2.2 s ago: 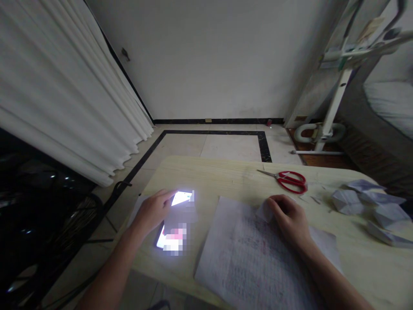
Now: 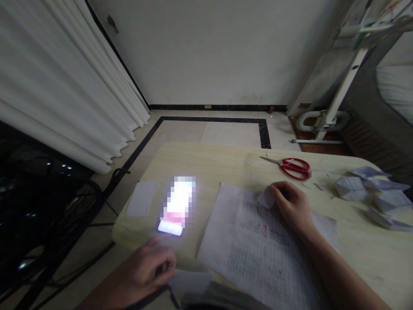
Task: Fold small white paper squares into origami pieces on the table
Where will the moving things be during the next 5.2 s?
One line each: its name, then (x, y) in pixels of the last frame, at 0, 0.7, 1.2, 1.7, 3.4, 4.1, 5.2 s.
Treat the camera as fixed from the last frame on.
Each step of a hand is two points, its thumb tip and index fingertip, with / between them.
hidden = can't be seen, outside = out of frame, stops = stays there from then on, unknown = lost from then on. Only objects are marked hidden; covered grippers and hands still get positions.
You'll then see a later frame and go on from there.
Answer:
flat white paper rectangle: (191, 282) (195, 281) (180, 258) (177, 192) (184, 190) stops
small folded white origami paper: (266, 198) (266, 198) (267, 198) (266, 197) (293, 204) (279, 189) (270, 190)
left hand: (171, 267)/(169, 275) (178, 262)/(177, 271) (162, 247)/(160, 253) (165, 185)/(163, 187) (265, 237)/(263, 219) (277, 183)/(274, 190) (272, 189)/(270, 194)
right hand: (271, 187)/(270, 191) (271, 187)/(269, 191) (271, 187)/(270, 191) (271, 187)/(270, 192) (305, 190)/(298, 197) (289, 178)/(288, 187) (281, 186)/(280, 192)

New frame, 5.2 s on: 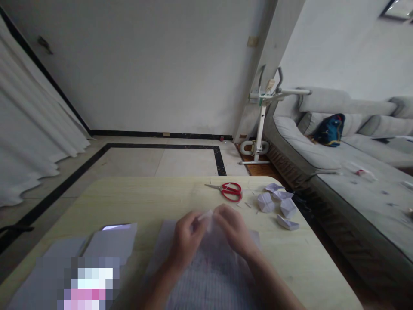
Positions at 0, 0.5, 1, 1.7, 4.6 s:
right hand: (213, 213)/(215, 219) (214, 213)/(217, 221) (213, 214)/(216, 220) (213, 215)/(218, 223) (256, 304)/(246, 299)

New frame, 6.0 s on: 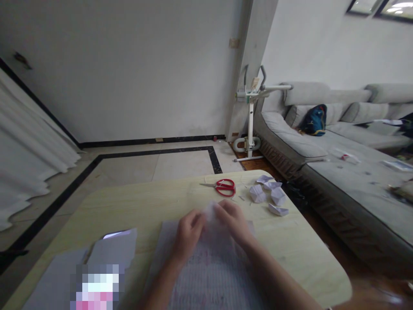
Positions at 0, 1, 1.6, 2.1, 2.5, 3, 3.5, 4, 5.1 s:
left hand: (207, 214)/(205, 226) (203, 211)/(202, 218) (201, 208)/(200, 200) (204, 211)/(201, 201) (204, 211)/(203, 202) (203, 212)/(205, 203) (201, 211)/(206, 206) (205, 213)/(207, 213) (205, 211)/(205, 217)
right hand: (215, 204)/(217, 215) (214, 207)/(213, 217) (211, 219)/(204, 206) (205, 217)/(202, 213) (210, 211)/(206, 213) (209, 213)/(207, 213) (217, 212)/(212, 213) (213, 215)/(209, 215) (210, 214)/(209, 211)

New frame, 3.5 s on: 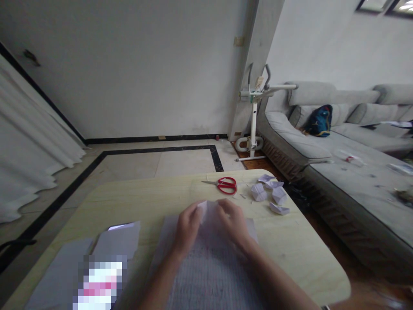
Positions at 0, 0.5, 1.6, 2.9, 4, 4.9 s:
left hand: (203, 207)/(207, 203) (207, 209)/(208, 209) (207, 207)/(206, 213) (205, 210)/(208, 209) (204, 211)/(205, 215) (202, 214)/(203, 216)
right hand: (218, 208)/(213, 209) (214, 211)/(210, 211) (211, 210)/(211, 207) (214, 210)/(210, 209) (215, 209)/(213, 208) (211, 214)/(210, 215)

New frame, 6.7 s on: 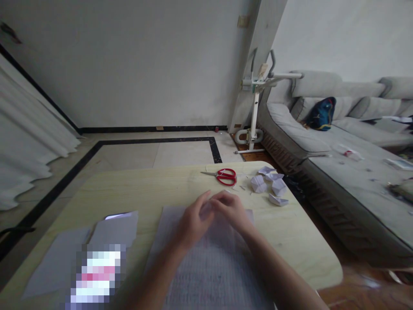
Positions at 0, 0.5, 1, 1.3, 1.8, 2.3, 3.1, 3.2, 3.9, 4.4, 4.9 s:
left hand: (213, 209)/(212, 193) (211, 204)/(212, 200) (212, 203)/(212, 202) (211, 202)/(211, 202) (210, 201)/(210, 202) (209, 200)/(210, 204) (209, 200)/(209, 204) (209, 201)/(209, 205) (212, 203)/(211, 209) (212, 203)/(212, 206) (206, 200)/(207, 204)
right hand: (212, 201)/(211, 204) (211, 199)/(210, 201) (213, 197)/(212, 201) (213, 198)/(212, 202) (213, 198)/(213, 203) (213, 197)/(214, 204) (212, 198)/(214, 205) (212, 198)/(216, 205) (216, 200)/(221, 207) (214, 198)/(216, 205) (212, 200)/(216, 208)

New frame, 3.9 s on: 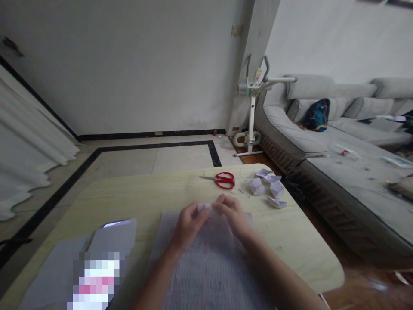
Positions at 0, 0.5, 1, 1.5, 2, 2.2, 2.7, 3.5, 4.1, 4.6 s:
left hand: (210, 208)/(209, 213) (210, 207)/(211, 211) (204, 204)/(205, 209) (204, 205)/(205, 211) (205, 205)/(206, 211) (203, 204)/(205, 210) (204, 203)/(206, 207) (202, 204)/(203, 212) (195, 203)/(197, 212) (194, 200)/(197, 207)
right hand: (214, 204)/(219, 212) (212, 202)/(215, 209) (210, 204)/(215, 212) (208, 205)/(213, 214) (206, 206)/(213, 215) (205, 206)/(208, 215) (205, 206)/(214, 215) (204, 209)/(213, 221) (211, 202)/(216, 210) unknown

